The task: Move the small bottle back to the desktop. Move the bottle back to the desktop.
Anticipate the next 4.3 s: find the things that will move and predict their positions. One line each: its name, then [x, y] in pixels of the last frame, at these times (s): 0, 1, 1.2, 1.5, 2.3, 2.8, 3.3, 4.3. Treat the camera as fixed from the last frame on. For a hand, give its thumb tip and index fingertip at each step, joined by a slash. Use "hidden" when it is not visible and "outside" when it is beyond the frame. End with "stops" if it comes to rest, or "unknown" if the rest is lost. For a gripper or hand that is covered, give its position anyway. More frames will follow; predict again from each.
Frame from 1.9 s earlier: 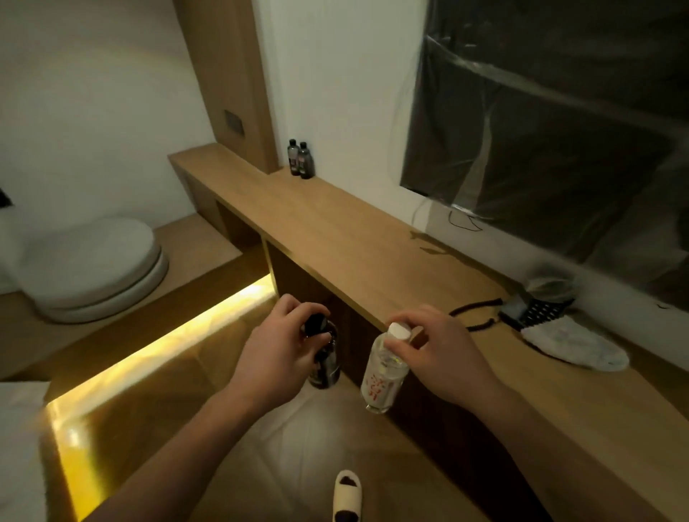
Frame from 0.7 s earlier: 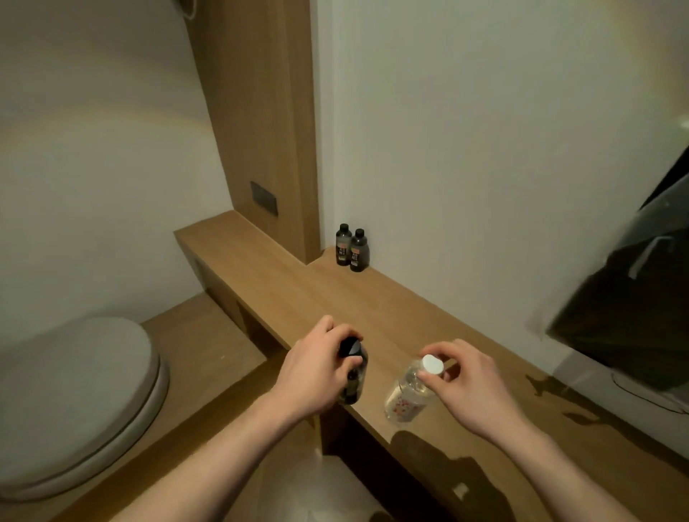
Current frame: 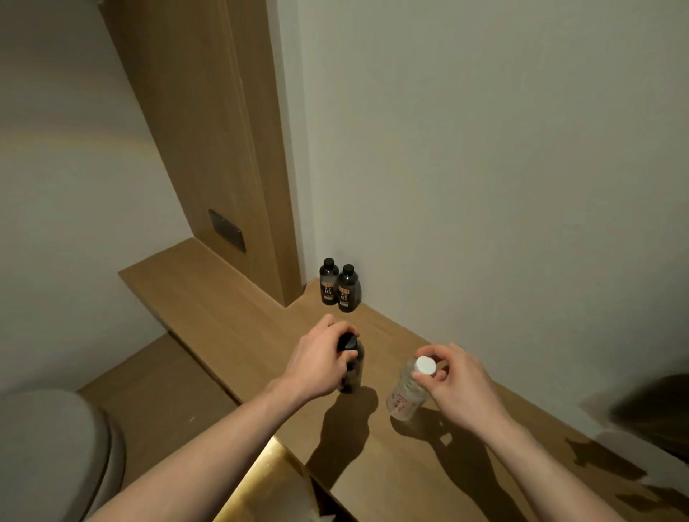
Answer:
small black bottle: [351, 365] [370, 296] [368, 298] stops
clear bottle with white cap and red-lettered label: [409, 392] [387, 309] [384, 306] [381, 302] [388, 308] stops
left hand: [356, 347]/[359, 329] [368, 278]/[373, 271] [365, 280]/[371, 275] [360, 280]/[370, 272] [412, 394]/[437, 363] outside unknown
right hand: [413, 371]/[415, 355] [388, 287]/[391, 281] [384, 281]/[387, 276] [380, 277]/[384, 272] [460, 423]/[482, 389] outside unknown

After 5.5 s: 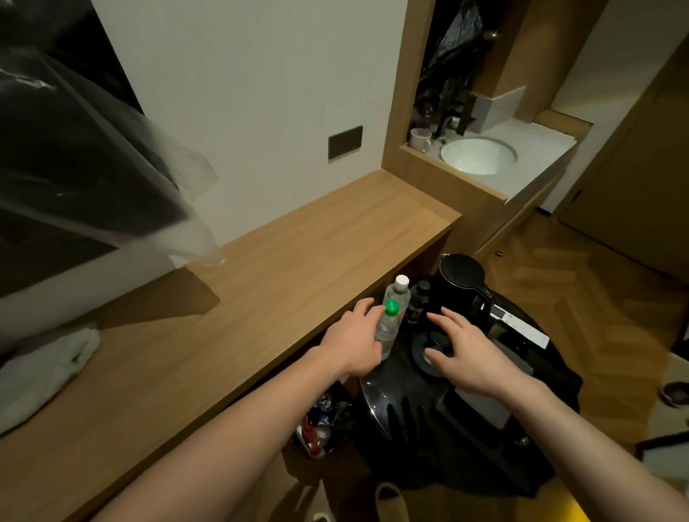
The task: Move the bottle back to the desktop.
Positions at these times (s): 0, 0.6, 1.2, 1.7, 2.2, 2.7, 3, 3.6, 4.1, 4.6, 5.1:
clear bottle with green cap: [386, 329] [389, 336] [346, 393] outside outside hidden hidden hidden hidden hidden outside
clear bottle with white cap and red-lettered label: [397, 297] [394, 307] [372, 347] outside outside outside hidden hidden hidden hidden outside
left hand: [379, 344]/[384, 303] [397, 329]/[396, 311] [353, 380]/[347, 360] outside unknown
right hand: [424, 350]/[428, 309] [410, 305]/[393, 277] [379, 334]/[368, 329] outside outside unknown

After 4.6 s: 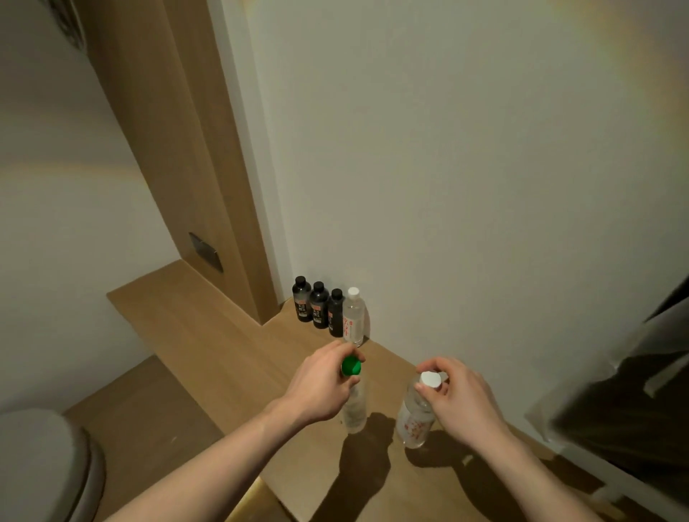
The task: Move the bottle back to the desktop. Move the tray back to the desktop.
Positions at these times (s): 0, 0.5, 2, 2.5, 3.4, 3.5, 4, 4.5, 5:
clear bottle with green cap: [354, 398] [374, 356] [374, 324] stops
clear bottle with white cap and red-lettered label: [418, 412] [405, 370] [396, 339] stops
left hand: [362, 376]/[367, 357] [369, 334]/[380, 322] [357, 338]/[375, 322] outside unknown
right hand: [414, 386]/[418, 370] [402, 340]/[404, 332] [393, 354]/[403, 331] outside unknown

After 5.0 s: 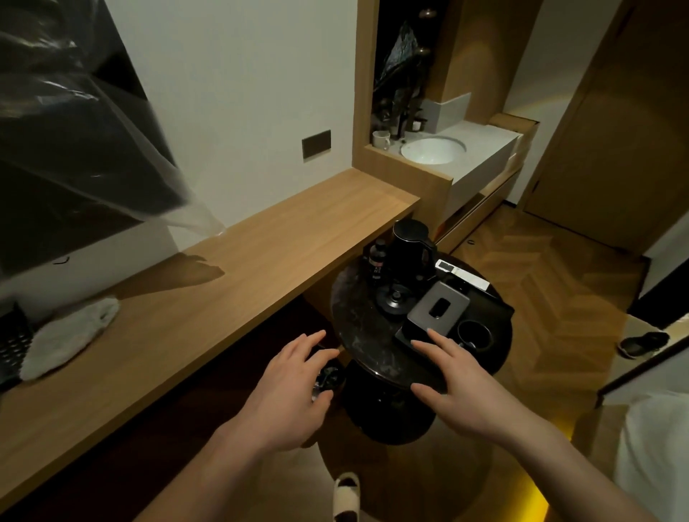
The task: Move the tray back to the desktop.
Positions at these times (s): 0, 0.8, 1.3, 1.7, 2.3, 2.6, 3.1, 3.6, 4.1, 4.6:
black tray with tissue box, mug and ashtray: [454, 325] [454, 325] [454, 325] [454, 325] [460, 327] [463, 328] [449, 339] [365, 407] [211, 521] outside
left hand: [336, 383]/[342, 338] [384, 313]/[388, 290] [402, 336]/[389, 319] [429, 355]/[405, 357] [430, 359]/[418, 364] [430, 367]/[420, 364] [415, 386]/[403, 383] [320, 491]/[302, 488] outside outside
right hand: [410, 381]/[411, 331] [464, 309]/[467, 283] [483, 291]/[481, 276] [491, 309]/[489, 296] [493, 307]/[491, 297] [500, 309]/[496, 305] [494, 315]/[488, 309] [414, 358]/[410, 354] [270, 406]/[261, 397] [89, 453]/[84, 448]

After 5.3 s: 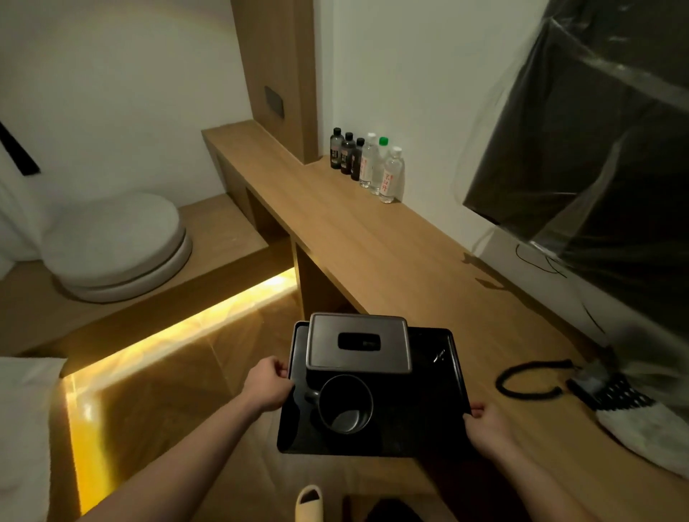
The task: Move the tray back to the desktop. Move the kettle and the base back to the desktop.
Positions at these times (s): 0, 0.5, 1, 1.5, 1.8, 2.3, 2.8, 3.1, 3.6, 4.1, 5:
black tray with tissue box, mug and ashtray: [375, 387] [366, 311] [364, 258] [339, 219] [323, 204] [317, 194] [318, 185] [320, 181] [317, 182] [317, 182] hidden
left hand: [291, 384]/[289, 377] [299, 294]/[299, 288] [308, 242]/[307, 238] [295, 202]/[295, 196] [286, 185]/[289, 182] [288, 174]/[292, 172] [295, 166]/[299, 165] [294, 166]/[301, 164] [289, 166]/[303, 154] [267, 234]/[293, 223] [351, 454]/[412, 476]
right hand: [462, 417]/[467, 412] [434, 339]/[440, 337] [418, 278]/[422, 277] [380, 243]/[383, 241] [356, 229]/[360, 230] [340, 218]/[344, 219] [336, 210]/[339, 211] [333, 204]/[339, 206] [320, 195]/[327, 189] [271, 270]/[302, 263] outside

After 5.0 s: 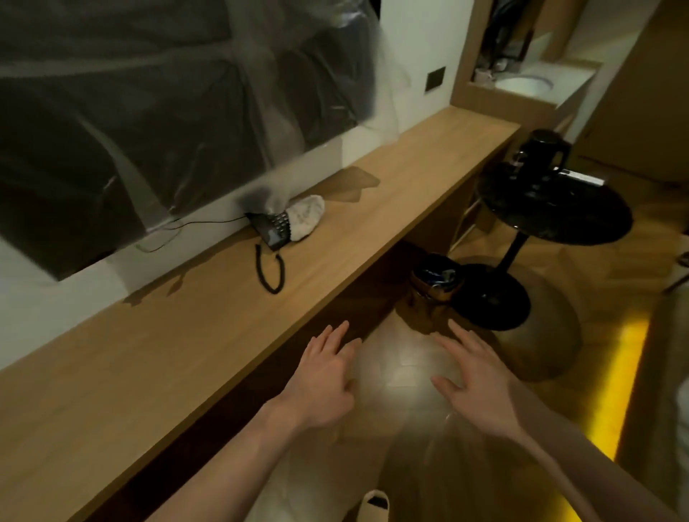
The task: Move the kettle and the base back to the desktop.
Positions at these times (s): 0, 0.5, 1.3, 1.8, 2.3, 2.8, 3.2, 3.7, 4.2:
black electric kettle: [540, 158] [540, 158] [540, 158] [540, 158] [540, 158] [540, 158] [538, 153] [543, 152] [569, 151]
round kettle base with cord: [530, 192] [530, 192] [530, 192] [530, 192] [530, 192] [530, 192] [533, 193] [537, 194] [568, 201]
left hand: [354, 379]/[361, 327] [473, 301]/[482, 266] [599, 235]/[589, 205] [604, 177]/[595, 157] [596, 161]/[580, 148] [569, 182]/[536, 194] [550, 176]/[525, 200] [544, 189]/[538, 194] [582, 197]/[576, 202]
right hand: [428, 372]/[431, 327] [541, 305]/[542, 272] [664, 233]/[652, 207] [669, 177]/[660, 159] [638, 150]/[626, 138] [590, 147]/[583, 141] [567, 151]/[565, 153] [566, 151]/[565, 150] [611, 141]/[611, 141]

